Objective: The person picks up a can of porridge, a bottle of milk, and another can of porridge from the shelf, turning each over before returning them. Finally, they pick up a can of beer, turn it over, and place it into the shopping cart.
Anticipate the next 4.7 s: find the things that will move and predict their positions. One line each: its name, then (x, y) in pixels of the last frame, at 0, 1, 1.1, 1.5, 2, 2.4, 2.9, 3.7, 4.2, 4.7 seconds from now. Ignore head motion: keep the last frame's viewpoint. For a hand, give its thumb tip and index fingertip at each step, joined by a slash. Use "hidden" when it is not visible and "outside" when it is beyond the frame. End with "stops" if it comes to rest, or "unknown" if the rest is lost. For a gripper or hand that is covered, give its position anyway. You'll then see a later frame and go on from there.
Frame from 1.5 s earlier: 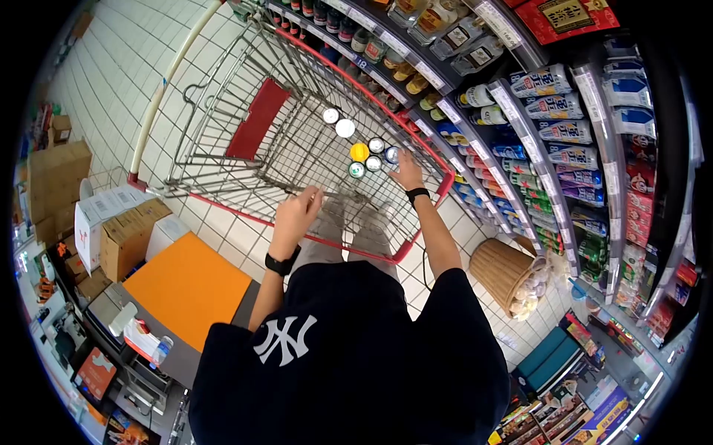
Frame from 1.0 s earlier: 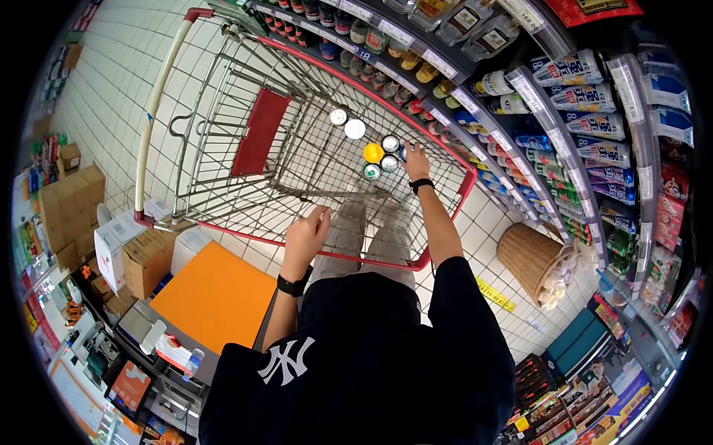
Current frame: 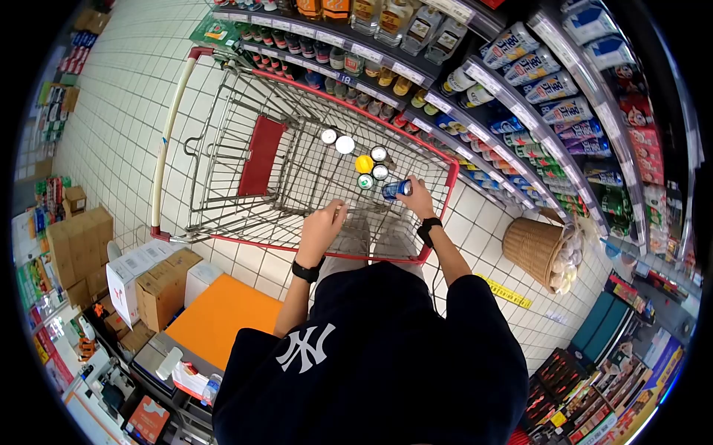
tall blue beer can: (397, 190) (450, 210) (460, 216) (490, 258) (476, 316) (464, 341) (463, 373) (461, 366) (438, 346) (420, 337)
left hand: (344, 206)/(341, 203) (424, 251)/(405, 187) (430, 258)/(414, 192) (454, 296)/(446, 223) (444, 337)/(438, 287) (434, 355)/(429, 323) (437, 378)/(435, 351) (431, 375)/(435, 343) (410, 355)/(412, 320) (394, 351)/(402, 310)
right hand: (397, 195)/(408, 175) (490, 219)/(503, 157) (505, 226)/(520, 153) (538, 279)/(572, 188) (499, 352)/(558, 267) (463, 378)/(524, 317) (444, 406)/(505, 363) (439, 400)/(502, 358) (415, 384)/(483, 339) (397, 369)/(461, 330)

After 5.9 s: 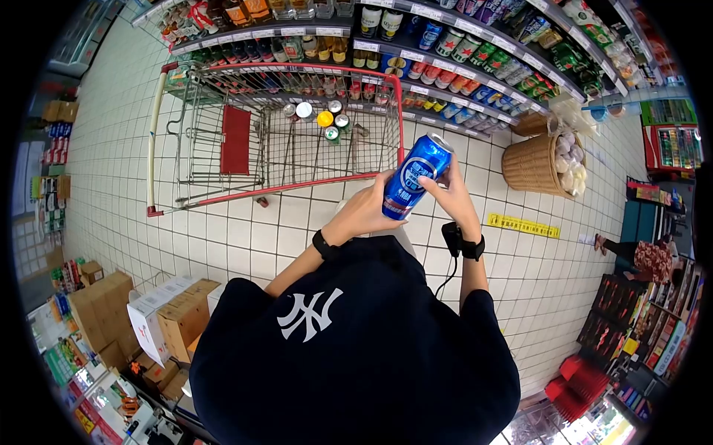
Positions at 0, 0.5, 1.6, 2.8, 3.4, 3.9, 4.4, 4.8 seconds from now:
tall blue beer can: (417, 177) (463, 176) (451, 124) (427, 56) (425, 31) (415, 24) stops
left hand: (403, 220)/(392, 166) (447, 217)/(437, 166) (442, 164)/(424, 122) (418, 81)/(405, 62) (422, 44)/(413, 22) (414, 43)/(413, 20) (407, 38)/(413, 22) (402, 35)/(411, 22)
right hand: (418, 175)/(434, 147) (463, 176)/(474, 151) (448, 121)/(455, 103) (421, 62)/(435, 39) (420, 43)/(427, 21) (412, 36)/(419, 17) (410, 34)/(418, 22) (412, 32)/(414, 24)

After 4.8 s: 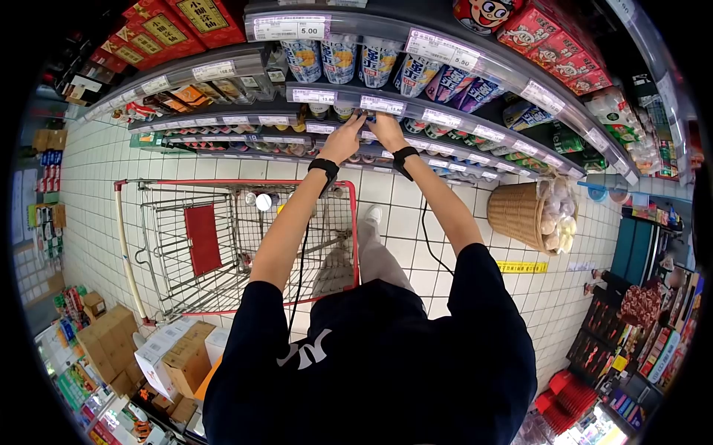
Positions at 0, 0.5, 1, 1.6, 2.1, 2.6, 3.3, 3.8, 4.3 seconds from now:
left hand: (352, 135)/(365, 110) (361, 128)/(369, 104) (358, 130)/(364, 103) (360, 125)/(366, 111) (343, 114)/(350, 108) (326, 113)/(334, 104) (301, 157)/(312, 140) (302, 172)/(309, 155) (331, 216)/(335, 201)
right hand: (368, 120)/(372, 105) (390, 123)/(386, 109) (379, 137)/(375, 122) (362, 134)/(357, 125) (338, 122)/(332, 105) (317, 126)/(311, 114) (277, 175)/(282, 166) (276, 207)/(281, 201) (314, 234)/(320, 227)

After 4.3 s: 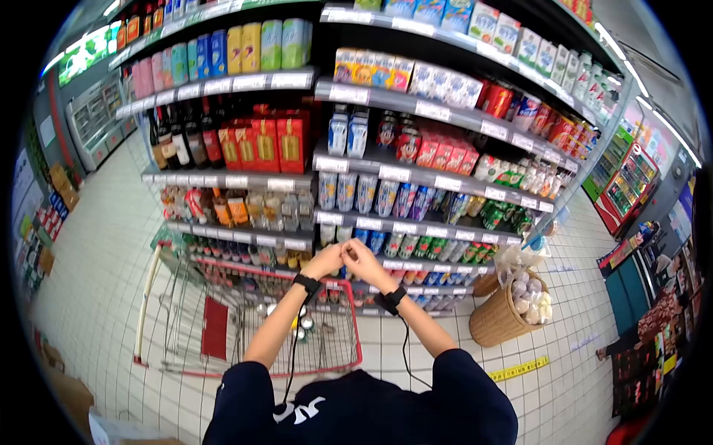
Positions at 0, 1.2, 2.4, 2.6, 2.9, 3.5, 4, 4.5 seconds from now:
left hand: (349, 253)/(351, 248) (342, 383)/(343, 377) (277, 385)/(277, 373) (264, 382)/(265, 371) (265, 387)/(267, 377) (257, 365)/(258, 357) (256, 342)/(254, 336) (257, 335)/(255, 334)
right hand: (343, 252)/(345, 249) (337, 386)/(336, 384) (268, 378)/(268, 377) (256, 376)/(256, 375) (257, 382)/(258, 381) (250, 360)/(251, 360) (248, 336)/(248, 336) (269, 317)/(271, 298)

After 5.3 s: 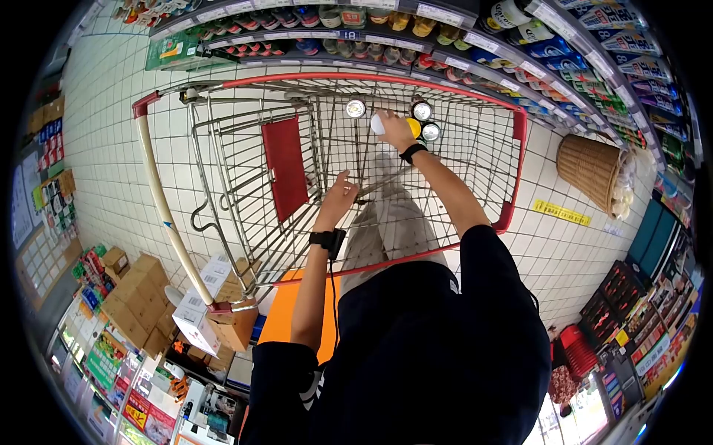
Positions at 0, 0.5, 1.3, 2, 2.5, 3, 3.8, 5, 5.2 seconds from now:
blue and white milk peanut porridge can with white lid: (380, 125) (380, 164) (397, 270) (398, 376) (406, 418) (416, 424) (479, 403) (539, 419) (549, 413)
left hand: (358, 183)/(350, 170) (370, 199)/(348, 163) (405, 301)/(377, 259) (401, 398)/(369, 378) (407, 428)/(377, 421) (414, 434)/(391, 425) (464, 418)/(461, 406) (522, 420)/(535, 435) (531, 418)/(548, 418)
right hand: (380, 135)/(378, 110) (379, 179)/(379, 149) (399, 301)/(413, 246) (407, 421)/(441, 412) outside outside (469, 437)/(533, 417) (531, 438)/(573, 427) (533, 435)/(578, 421)

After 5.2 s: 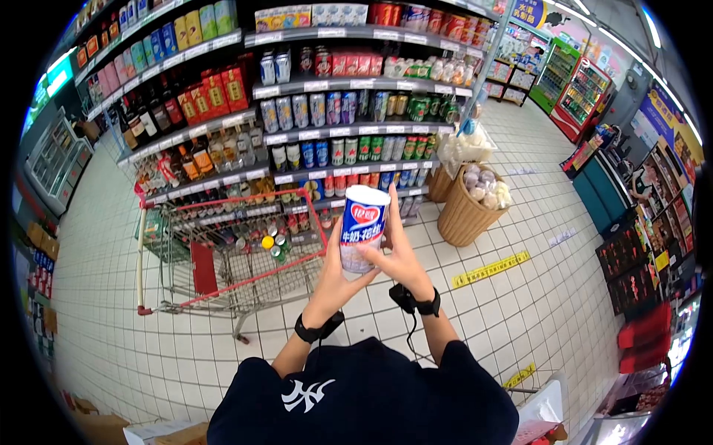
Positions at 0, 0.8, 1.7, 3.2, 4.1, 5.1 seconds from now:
blue and white milk peanut porridge can with white lid: (363, 229) (418, 163) (423, 127) (462, 83) (451, 29) (435, 20)
left hand: (378, 269)/(341, 217) (425, 199)/(399, 154) (429, 155)/(407, 121) (472, 109)/(451, 75) (454, 46)/(441, 22) (438, 33)/(430, 18)
right hand: (358, 246)/(395, 183) (408, 188)/(442, 139) (419, 144)/(441, 107) unknown

